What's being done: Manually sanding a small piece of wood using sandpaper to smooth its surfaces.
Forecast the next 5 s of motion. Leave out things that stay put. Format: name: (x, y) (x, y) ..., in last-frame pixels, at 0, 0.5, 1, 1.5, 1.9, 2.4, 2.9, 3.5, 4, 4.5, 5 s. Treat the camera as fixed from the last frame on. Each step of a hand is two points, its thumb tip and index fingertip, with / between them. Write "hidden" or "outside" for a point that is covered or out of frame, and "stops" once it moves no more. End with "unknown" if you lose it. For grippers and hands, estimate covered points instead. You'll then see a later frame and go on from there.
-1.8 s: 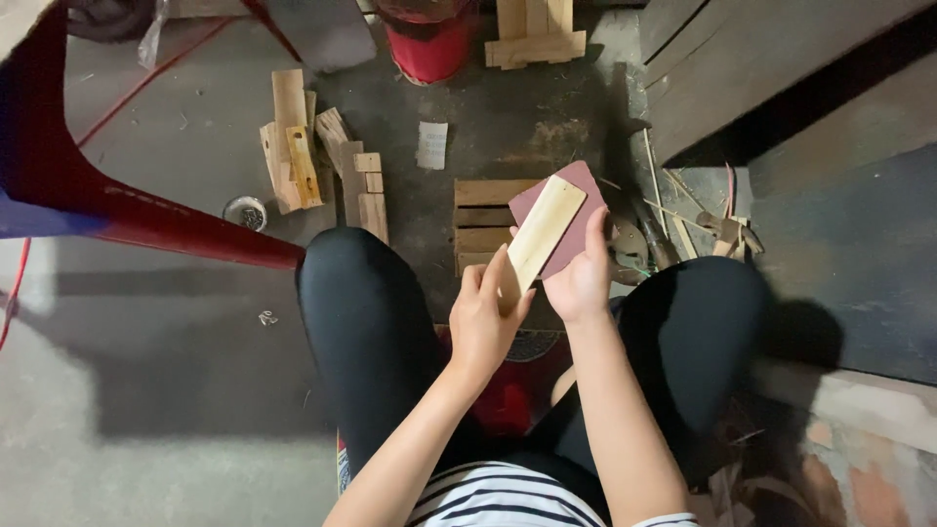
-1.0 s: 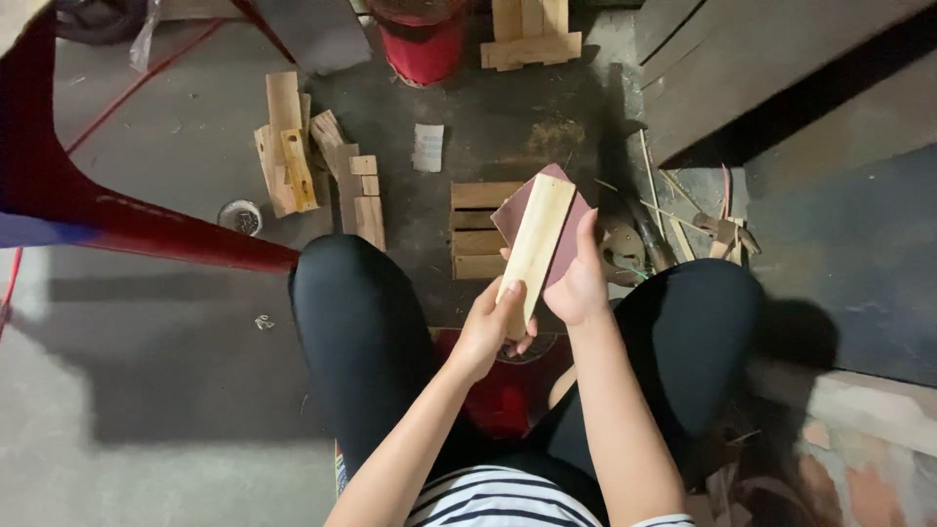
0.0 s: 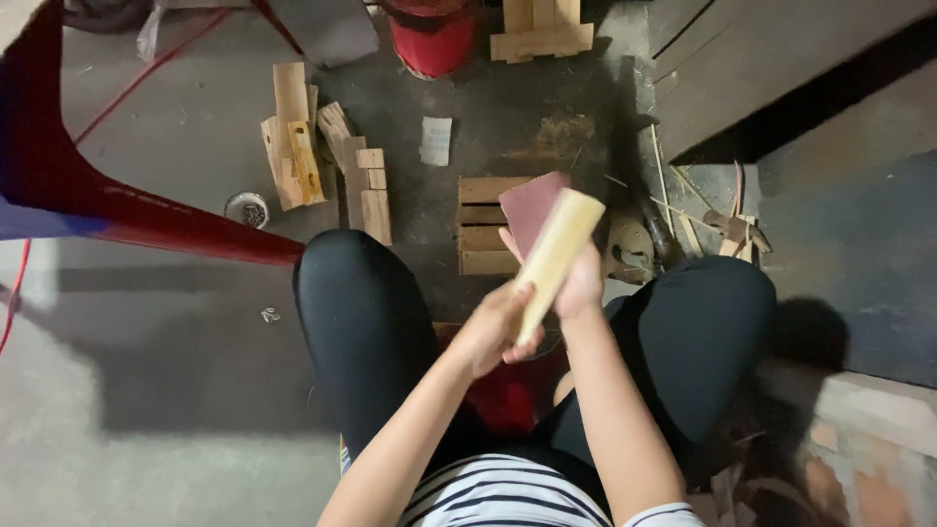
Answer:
small pale wooden slat: (552, 265) (530, 237) (519, 230) (513, 231) (528, 259) (539, 239) (556, 258) (533, 264) (518, 264) (536, 249) (529, 239)
maroon sandpaper square: (537, 220) (561, 230) (559, 221) (610, 219) (569, 199) (553, 238) (538, 227) (568, 200) (525, 211) (554, 242) (544, 246)
left hand: (530, 282)/(544, 292) (517, 274)/(528, 284) (506, 264)/(512, 280) (495, 264)/(512, 268) (518, 288)/(521, 294) (512, 291)/(512, 257) (543, 304)/(529, 314) (531, 306)/(532, 289) (490, 272)/(526, 273) (516, 289)/(531, 280) (520, 281)/(513, 284)
right hand: (580, 203)/(547, 206) (560, 223)/(550, 209) (581, 213)/(546, 199) (629, 203)/(624, 188) (536, 219)/(529, 169) (578, 220)/(559, 200) (608, 217)/(556, 194) (535, 224)/(533, 177) (499, 261)/(488, 218) (603, 214)/(581, 185) (593, 219)/(554, 212)

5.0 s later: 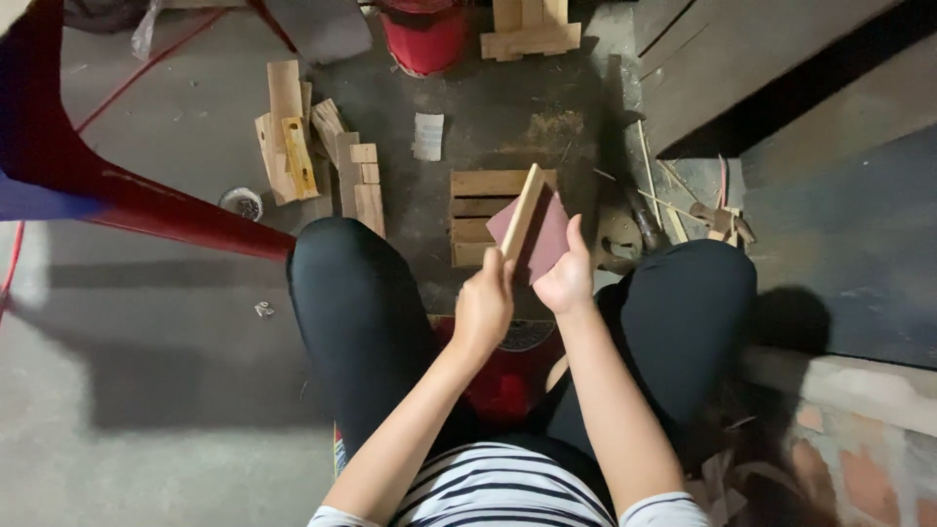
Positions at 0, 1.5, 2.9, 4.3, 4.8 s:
small pale wooden slat: (520, 227) (544, 234) (507, 235) (476, 266) (487, 242)
maroon sandpaper square: (534, 234) (506, 229) (469, 210) (475, 223) (491, 219)
left hand: (511, 268)/(504, 271) (485, 241)/(446, 231) (395, 217)/(459, 191) (423, 214)/(474, 178) (441, 211)/(490, 171)
right hand: (582, 206)/(543, 200) (523, 242)/(520, 242) (504, 269)/(519, 309) (481, 298)/(507, 316) (508, 281)/(508, 288)

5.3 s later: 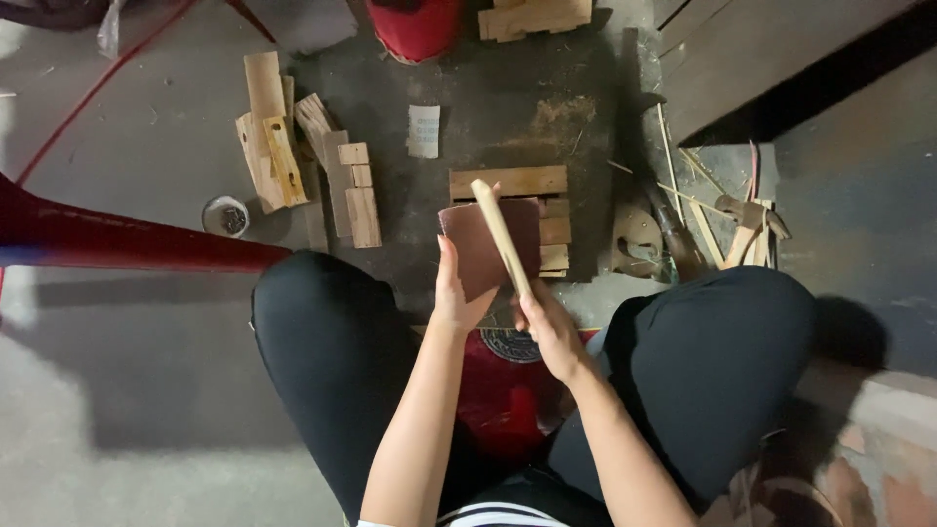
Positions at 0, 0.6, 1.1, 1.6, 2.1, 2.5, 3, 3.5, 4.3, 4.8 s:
small pale wooden slat: (504, 243) (496, 248) (484, 262) (484, 255) (508, 239) (502, 243) (553, 231) (521, 240) (573, 256) (537, 276)
maroon sandpaper square: (489, 246) (481, 241) (489, 238) (489, 233) (476, 237) (471, 238) (474, 235) (501, 238) (515, 250) (581, 307)
left hand: (438, 239)/(486, 210) (432, 255)/(468, 229) (439, 236)/(480, 181) (454, 212)/(495, 180) (431, 227)/(473, 186) (425, 228)/(472, 191) (425, 218)/(479, 186) (484, 230)/(498, 218) (471, 221)/(493, 202) (557, 288)/(558, 258)
right hand: (525, 293)/(512, 308) (519, 305)/(503, 317) (503, 313)/(500, 325) (500, 313)/(498, 319) (522, 297)/(509, 312) (517, 299)/(508, 306) (546, 284)/(555, 282) (525, 294)/(558, 271) (650, 219)/(642, 228) (632, 145)/(622, 142)

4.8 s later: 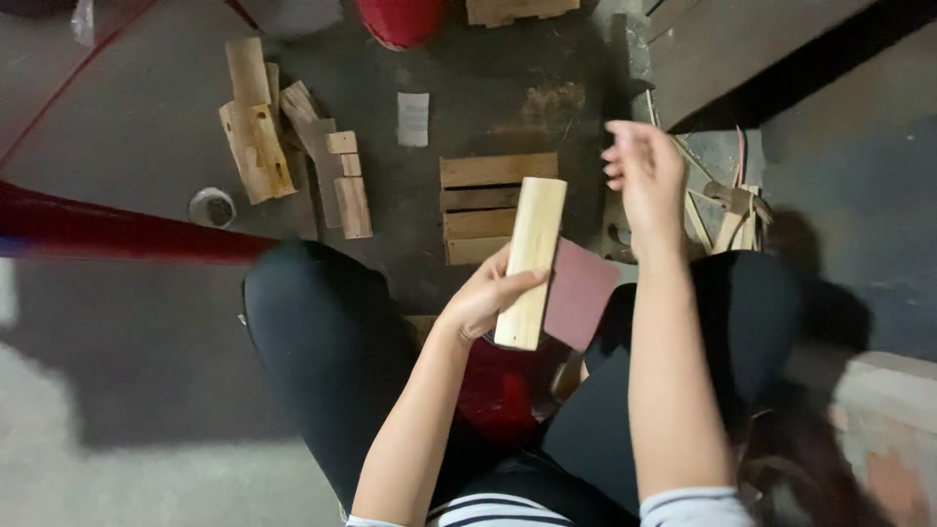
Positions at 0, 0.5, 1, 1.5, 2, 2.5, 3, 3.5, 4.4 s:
small pale wooden slat: (530, 263) (498, 234) (515, 254) (557, 242) (559, 245) (550, 240) (555, 245) (557, 265) (546, 244)
maroon sandpaper square: (574, 293) (548, 253) (578, 221) (591, 208) (571, 220) (559, 227) (564, 224) (565, 222) (560, 233)
left hand: (550, 275)/(551, 245) (534, 255)/(482, 204) (522, 280)/(509, 244) (540, 279)/(551, 250) (544, 292)/(543, 250) (541, 283)/(533, 243) (554, 297)/(541, 250) (563, 298)/(559, 303) (541, 296)/(527, 296)
right hand: (623, 130)/(613, 127) (553, 221)/(533, 228) (596, 193)/(580, 209) (611, 183)/(601, 173) (610, 217)/(572, 200) (598, 209)/(558, 205) (585, 218)/(563, 206) (609, 203)/(558, 191) (590, 215)/(565, 210)

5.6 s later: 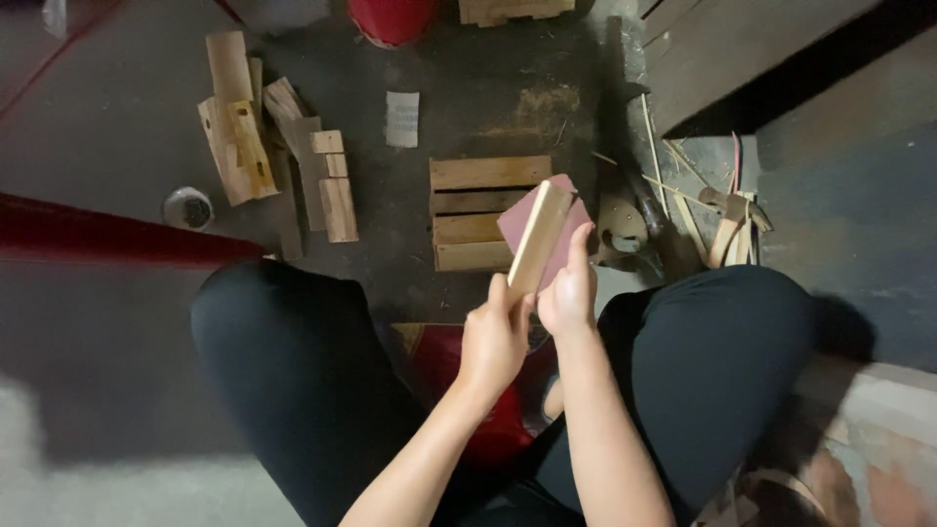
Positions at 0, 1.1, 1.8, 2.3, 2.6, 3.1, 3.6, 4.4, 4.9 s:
small pale wooden slat: (536, 244) (540, 276) (512, 262) (497, 232) (531, 254) (535, 249) (555, 261) (536, 252) (537, 249)
maroon sandpaper square: (549, 234) (583, 215) (539, 202) (599, 221) (565, 227) (572, 221) (570, 217) (585, 207) (573, 207)
left hand: (535, 300)/(518, 302) (523, 320)/(512, 317) (511, 305)/(499, 293) (494, 280)/(494, 273) (496, 277)/(521, 276) (499, 279)/(519, 263) (527, 294)/(516, 267) (521, 294)/(525, 270) (531, 298)/(528, 274)
right hand: (588, 193)/(566, 221) (587, 209)/(598, 196) (530, 241)/(541, 194) (611, 214)/(602, 219) (611, 211)/(569, 190) (617, 217)/(570, 190) (561, 226)/(555, 217) (566, 209)/(581, 182) (556, 232)/(565, 186)

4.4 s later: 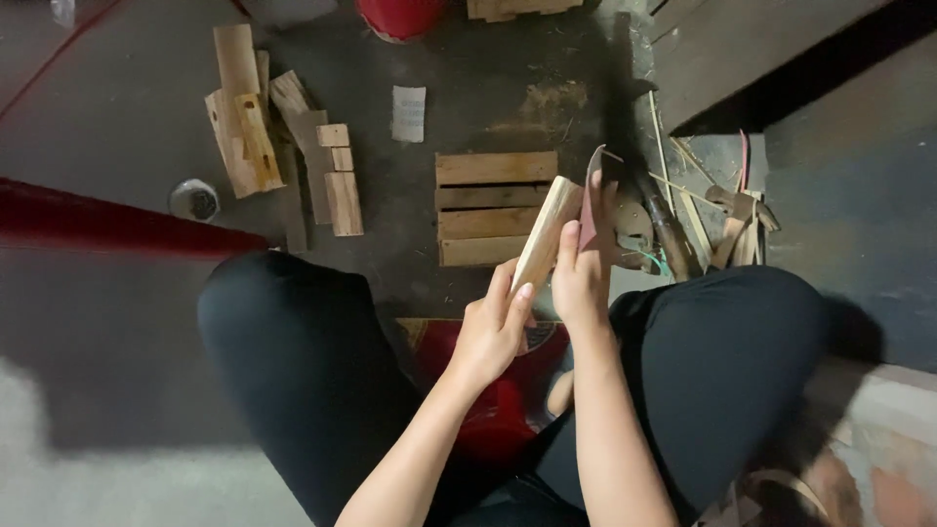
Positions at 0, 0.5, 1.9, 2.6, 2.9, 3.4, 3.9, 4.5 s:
small pale wooden slat: (542, 247) (543, 245) (536, 252) (526, 236) (569, 246) (575, 255) (573, 259) (550, 237)
maroon sandpaper square: (591, 202) (579, 203) (575, 198) (589, 230) (557, 229) (570, 221) (573, 220) (582, 228)
left hand: (526, 289)/(530, 266) (536, 294)/(533, 269) (541, 290)/(524, 265) (524, 286)/(516, 257) (531, 300)/(538, 267) (551, 306)/(535, 303) (552, 298)/(549, 317) (528, 289)/(537, 288)
right hand: (572, 204)/(588, 177) (562, 228)/(572, 181) (547, 217)/(556, 180) (612, 212)/(588, 216) (594, 212)/(565, 200) (611, 215)/(579, 194) (638, 215)/(592, 182) (637, 217)/(587, 184)

